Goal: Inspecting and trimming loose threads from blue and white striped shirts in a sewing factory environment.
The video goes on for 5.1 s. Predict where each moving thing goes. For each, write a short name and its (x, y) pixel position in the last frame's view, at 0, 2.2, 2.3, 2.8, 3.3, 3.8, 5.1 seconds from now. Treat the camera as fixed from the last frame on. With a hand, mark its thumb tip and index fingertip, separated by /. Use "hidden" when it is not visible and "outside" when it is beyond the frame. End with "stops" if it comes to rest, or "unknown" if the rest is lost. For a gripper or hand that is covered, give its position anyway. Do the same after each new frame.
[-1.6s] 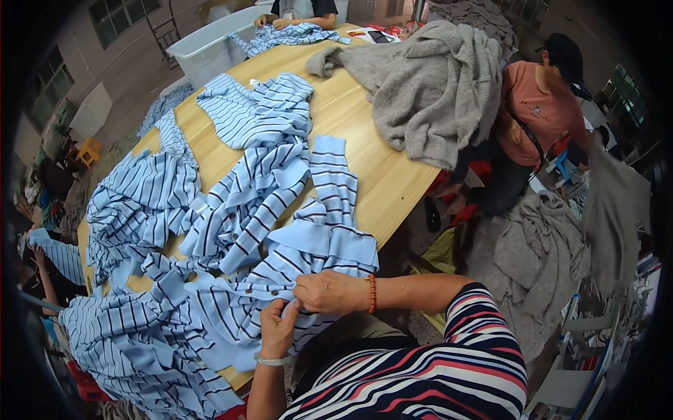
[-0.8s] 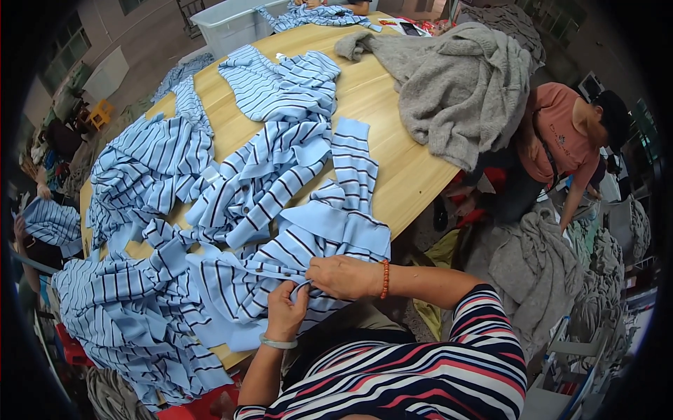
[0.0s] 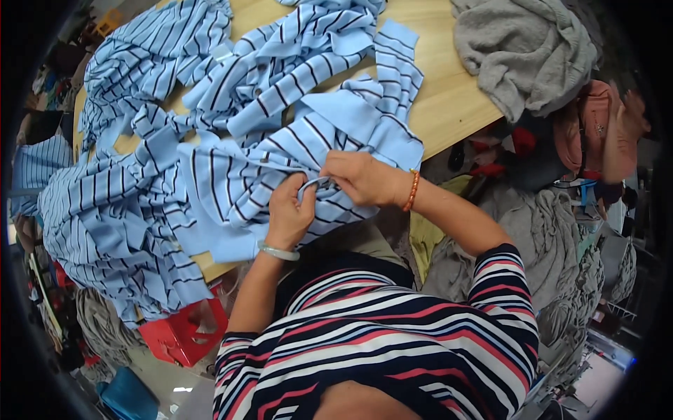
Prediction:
light blue striped shirt: (305, 152) (296, 174) (293, 173) (295, 165) (300, 165) (301, 168) (299, 173)
left hand: (312, 186)/(305, 192) (306, 212)/(311, 214) (307, 212)/(311, 221) (320, 230)/(306, 222) (307, 218)/(298, 223) (307, 210)/(296, 215) (289, 238)/(294, 221)
right hand: (336, 182)/(327, 178) (324, 225)/(319, 219) (322, 225)/(317, 220) (324, 215)/(320, 203) (323, 215)/(317, 205) (328, 208)/(320, 205) (324, 246)/(321, 240)

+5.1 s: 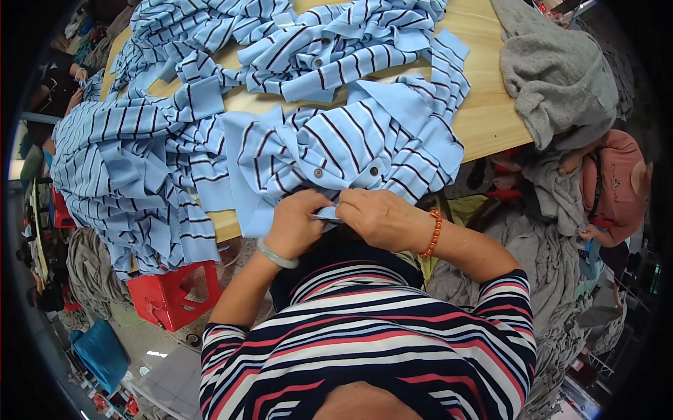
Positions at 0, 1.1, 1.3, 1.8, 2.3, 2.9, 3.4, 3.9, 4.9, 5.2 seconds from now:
light blue striped shirt: (342, 147) (346, 148) (349, 144) (358, 138) (371, 132) (372, 127) (372, 127) (374, 131) (360, 142) (373, 133)
left hand: (315, 212)/(325, 195) (329, 205)/(331, 197) (332, 217)/(325, 207) (331, 188)/(316, 196) (325, 177)/(310, 186) (318, 177)/(318, 180) (313, 176)/(303, 183) (311, 206)/(306, 205) (321, 221)/(324, 210) (301, 171)/(293, 178)
right hand: (354, 223)/(353, 216) (346, 211)/(343, 202) (344, 206)/(340, 193) (356, 194)/(348, 185) (346, 185)/(346, 185) (336, 179)/(333, 176) (339, 181)/(334, 177) (358, 170)/(360, 164) (353, 222)/(348, 215) (326, 221)/(322, 210)

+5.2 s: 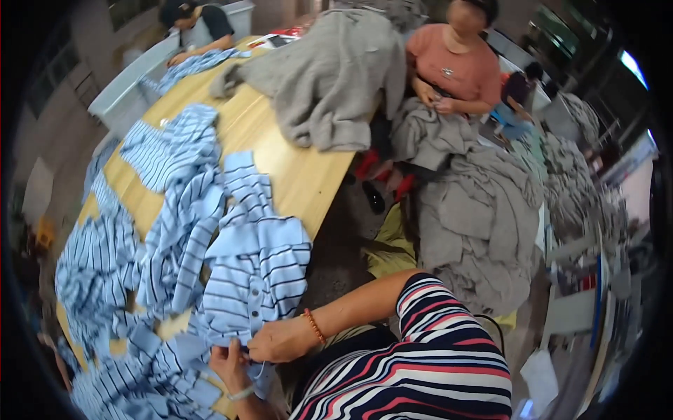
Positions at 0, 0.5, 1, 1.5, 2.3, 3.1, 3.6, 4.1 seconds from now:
light blue striped shirt: (250, 278) (255, 272) (256, 270) (254, 275) (250, 279) (240, 295) (246, 291) (244, 284)
left hand: (233, 338)/(234, 346) (246, 351)/(248, 353) (248, 351)/(252, 364) (249, 349)/(251, 357) (261, 351)/(255, 346) (269, 367)/(262, 363) (241, 353)/(247, 356) (247, 361)/(241, 355)
right hand: (270, 358)/(263, 354) (262, 353)/(258, 348) (260, 347)/(258, 342) (264, 346)/(261, 340) (262, 342)/(263, 332) (269, 366)/(264, 365) (270, 367)/(264, 363) (259, 361)/(252, 358)

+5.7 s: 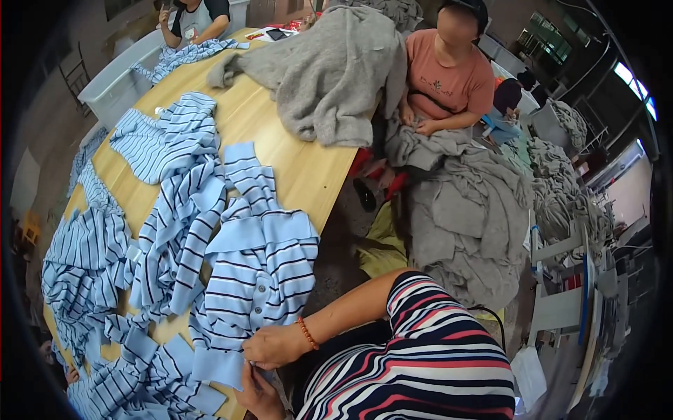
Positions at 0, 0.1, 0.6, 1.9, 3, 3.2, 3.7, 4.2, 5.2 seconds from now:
light blue striped shirt: (256, 278) (256, 278) (255, 277) (257, 275) (241, 293) (242, 293) (239, 293) (251, 319) (283, 161)
left hand: (252, 370)/(245, 361) (251, 371)/(245, 362) (249, 371)/(245, 365) (252, 369)/(251, 366) (254, 361)/(253, 357) (253, 361)/(252, 357) (245, 367)/(245, 367) (248, 380)/(213, 374) (263, 334)/(250, 324)
right hand: (263, 365)/(258, 357) (265, 365)/(260, 357) (262, 365)/(261, 358) (272, 358)/(267, 357) (261, 347)/(257, 349) (263, 348)/(258, 348) (258, 357)/(250, 349) (271, 295)/(257, 292) (261, 131)/(242, 107)

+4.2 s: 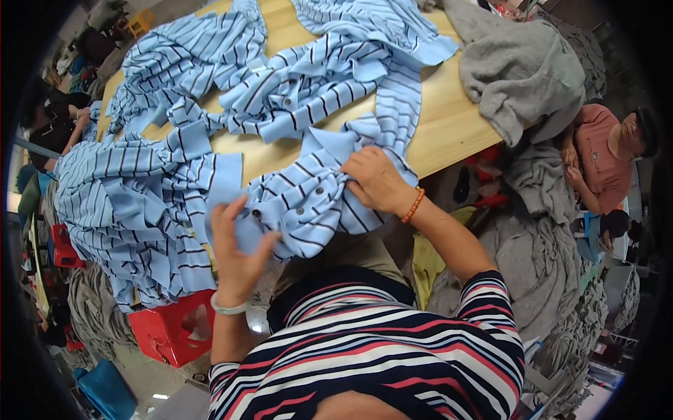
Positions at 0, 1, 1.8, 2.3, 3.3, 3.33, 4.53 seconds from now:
light blue striped shirt: (321, 189) (460, 99) (381, 39) (438, 47) (376, 49) stops
light blue striped shirt: (300, 84) (300, 84) (311, 109) (321, 144) (316, 175) (314, 177) (304, 162)
left hand: (273, 234)/(248, 204) (316, 210)/(314, 193) (313, 137)/(325, 102) (298, 197)/(292, 148) (227, 207)/(216, 211) (225, 194)/(210, 191) (280, 190)/(270, 167)
right hand: (355, 184)/(347, 171) (469, 55)/(461, 28) (413, 101)/(408, 92) (520, 41)/(518, 37) (403, 148)/(407, 112) (404, 156)/(411, 118) (312, 159)/(297, 153)

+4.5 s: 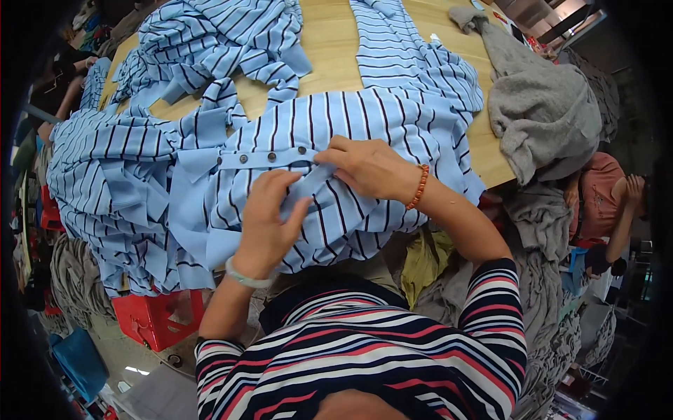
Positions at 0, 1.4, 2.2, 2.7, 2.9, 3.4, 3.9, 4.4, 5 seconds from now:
light blue striped shirt: (331, 173) (351, 162) (357, 154) (347, 158) (349, 160) (357, 152) (339, 170) (335, 177) (378, 161)
left hand: (304, 201)/(298, 176) (331, 192)/(336, 196) (318, 198)/(311, 205) (315, 199)/(309, 205) (316, 199)/(311, 207) (305, 198)/(295, 204) (297, 223)/(294, 220) (310, 229)/(312, 222) (299, 185)/(289, 198)
right hand: (340, 172)/(327, 163) (353, 207)/(354, 201) (342, 203)/(343, 196) (341, 197)/(333, 191) (339, 197)/(333, 194) (336, 200)/(333, 195) (346, 191)/(346, 187) (328, 223)/(330, 219) (341, 229)/(335, 221)

